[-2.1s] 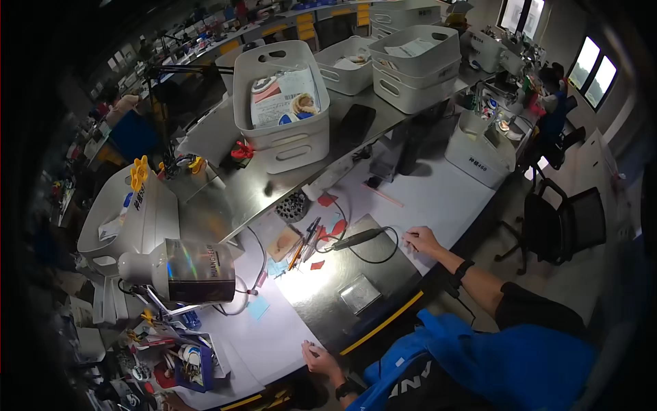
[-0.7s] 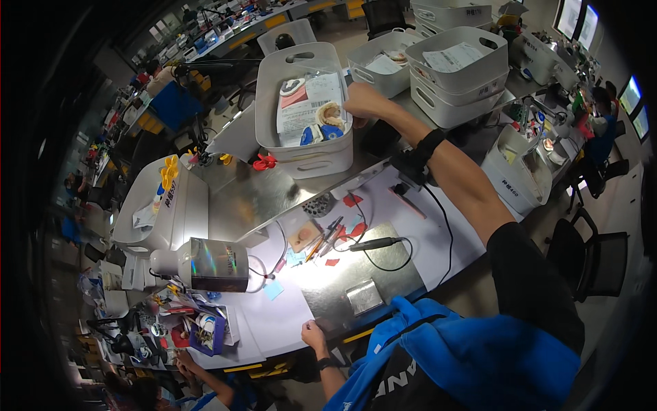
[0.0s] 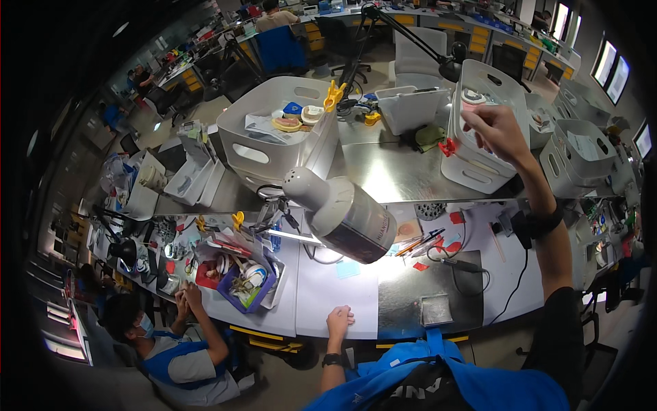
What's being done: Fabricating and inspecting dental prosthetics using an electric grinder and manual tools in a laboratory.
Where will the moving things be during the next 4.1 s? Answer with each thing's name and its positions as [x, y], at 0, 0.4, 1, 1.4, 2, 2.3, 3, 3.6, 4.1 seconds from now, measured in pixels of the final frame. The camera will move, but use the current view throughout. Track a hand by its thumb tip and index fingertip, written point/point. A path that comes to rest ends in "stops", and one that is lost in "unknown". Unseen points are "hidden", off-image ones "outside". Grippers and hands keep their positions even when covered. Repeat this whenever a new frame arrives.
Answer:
white bin with yellow clips: [277, 128] [289, 123] [319, 82] [428, 99] [445, 203] [443, 195] [411, 120] [312, 124] [298, 128]
white bin labelled 571: [282, 180] [282, 180] [282, 180] [282, 180] [290, 138] [255, 108] [186, 170] [211, 257] [251, 321]
left hand: [347, 306]/[350, 310] [343, 302]/[348, 307] [341, 295]/[345, 299] [217, 173]/[217, 168] [250, 144]/[243, 154] [211, 130]/[210, 143] [154, 210]/[159, 220] [168, 298]/[174, 314] [211, 356]/[217, 363]
right hand: [465, 112]/[467, 131] [319, 117]/[337, 134] [363, 60]/[363, 66] [506, 98]/[515, 95] [515, 183]/[527, 174] [516, 172]/[533, 175] [498, 122]/[492, 94] [345, 100]/[356, 97] [343, 93]/[349, 99]

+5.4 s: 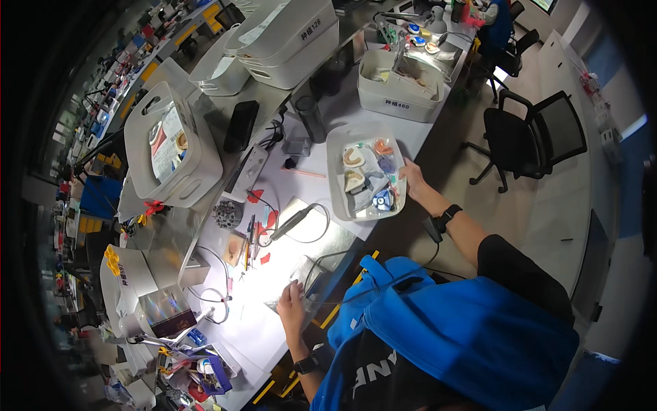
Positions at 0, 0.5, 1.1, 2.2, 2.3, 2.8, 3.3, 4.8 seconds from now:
dental model on dark base: [355, 182] [355, 182] [355, 182] [355, 182] [355, 182] [355, 182] [352, 174] [280, 242]
small dental crown piece: hidden hidden [345, 168] [304, 238] [307, 242] [288, 281] [285, 274] hidden
left hand: [298, 284]/[299, 279] [288, 317]/[292, 314] [286, 317]/[289, 313] [298, 226]/[299, 222] [302, 230]/[302, 227] [281, 269]/[281, 268] [274, 272]/[273, 273] [282, 247]/[285, 245]
right hand: [396, 176]/[389, 158] [353, 150]/[352, 145] [352, 171]/[350, 169] [309, 225]/[309, 221] [311, 228]/[310, 225] [348, 180]/[337, 158] [357, 185]/[351, 162] [362, 155]/[356, 151]

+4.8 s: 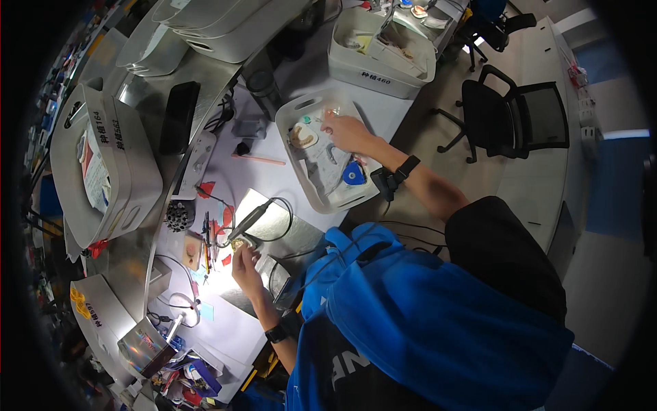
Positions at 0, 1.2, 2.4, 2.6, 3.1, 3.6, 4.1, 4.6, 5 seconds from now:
dental model on dark base: [241, 245] [242, 245] [242, 245] [242, 245] [242, 245] [239, 244] [241, 255] [231, 295] [228, 287]
grey dental arch piece: [331, 154] [287, 213] [323, 194] [321, 190] [317, 181] [314, 172] stops
left hand: [244, 252]/[246, 245] [271, 216]/[279, 213] [318, 193]/[312, 188] [336, 172]/[329, 167] [305, 190]/[301, 188] [248, 235]/[231, 238] [248, 248]/[227, 257] [232, 287]/[222, 296] [226, 271]/[210, 273]
right hand: [330, 135]/[323, 130] [316, 136]/[315, 129] [326, 153]/[326, 151] [342, 152]/[342, 149] [328, 168]/[325, 167] [327, 174]/[322, 176] [324, 154]/[323, 151] [327, 153]/[328, 149] [304, 144]/[293, 128]

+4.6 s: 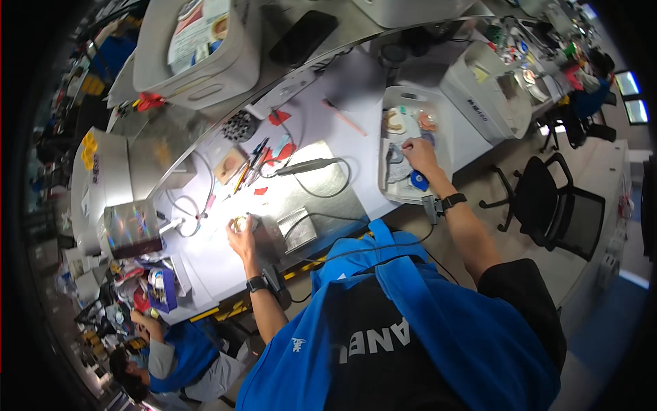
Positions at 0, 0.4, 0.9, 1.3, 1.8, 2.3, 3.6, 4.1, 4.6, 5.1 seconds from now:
white dental cast with tan teeth: [394, 121] [391, 116] [409, 140] [415, 159] [412, 163] [413, 164] [453, 116] [444, 113] stops
printed paper sheets: [402, 149] [402, 149] [397, 144] [395, 144] [387, 147] [398, 157] [415, 104] [407, 104] stops
dental model with blue mounting plate: [419, 181] [419, 181] [419, 181] [419, 181] [419, 181] [419, 181] [419, 181] [407, 177] [395, 174] [395, 174]
left hand: [249, 217]/[231, 220] [255, 198]/[238, 192] [380, 144]/[384, 136] [378, 133]/[381, 119] [377, 126]/[377, 120] [390, 154]/[395, 145] [397, 174]/[407, 166] [420, 181]/[421, 169] [423, 179]/[424, 170] [418, 182]/[420, 179]
right hand: [404, 150]/[405, 146] [389, 129]/[388, 110] [408, 151]/[407, 131] [409, 169]/[414, 151] [405, 172]/[411, 156] [406, 177]/[405, 157] [437, 122]/[451, 103] [426, 120]/[440, 100] [426, 124]/[439, 103] [426, 126]/[439, 105]

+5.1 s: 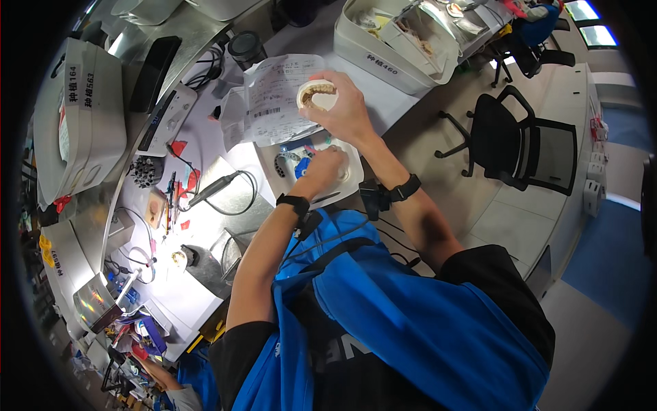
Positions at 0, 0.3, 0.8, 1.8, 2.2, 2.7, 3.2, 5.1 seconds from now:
white dental cast with tan teeth: [317, 97] [316, 95] [315, 97] [333, 93] [325, 101] [232, 205] [201, 228] [207, 232]
printed paper sheets: [275, 101] [276, 97] [273, 99] [289, 101] [301, 113] [308, 118] stops
electric grinder handpiece: [212, 189] [212, 189] [212, 189] [212, 189] [212, 189] [212, 189] [212, 189] [206, 203]
left hand: [337, 165]/[340, 161] [321, 143]/[329, 143] [331, 159]/[330, 153] [341, 176]/[339, 175] [303, 175]/[301, 176] [193, 276]/[197, 267] [215, 236]/[209, 231] [176, 346]/[174, 335]
right hand: [305, 111]/[315, 80] [302, 110]/[314, 79] [302, 113]/[313, 82] [319, 108]/[329, 81] [322, 113]/[326, 90] [244, 208]/[233, 186] [221, 223]/[205, 207] [207, 215]/[197, 204]

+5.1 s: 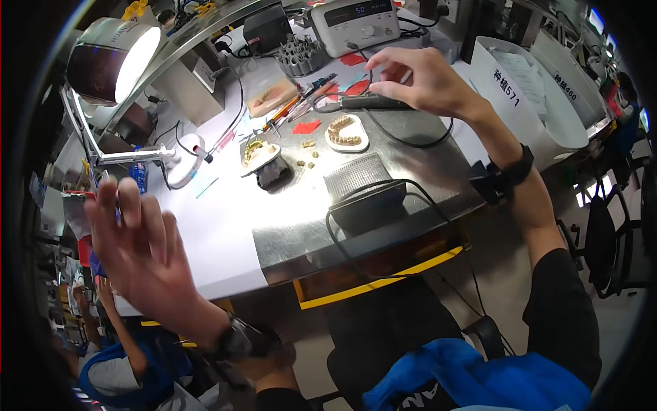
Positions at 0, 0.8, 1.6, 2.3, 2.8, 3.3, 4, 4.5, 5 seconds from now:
electric grinder handpiece: [375, 102] [350, 78] outside hidden hidden hidden [386, 66] [374, 84] [368, 89]
left hand: [107, 200]/[130, 178] [331, 51]/[329, 49] outside unknown
right hand: [386, 92]/[381, 73] [352, 98]/[356, 85] [460, 22]/[448, 11] unknown

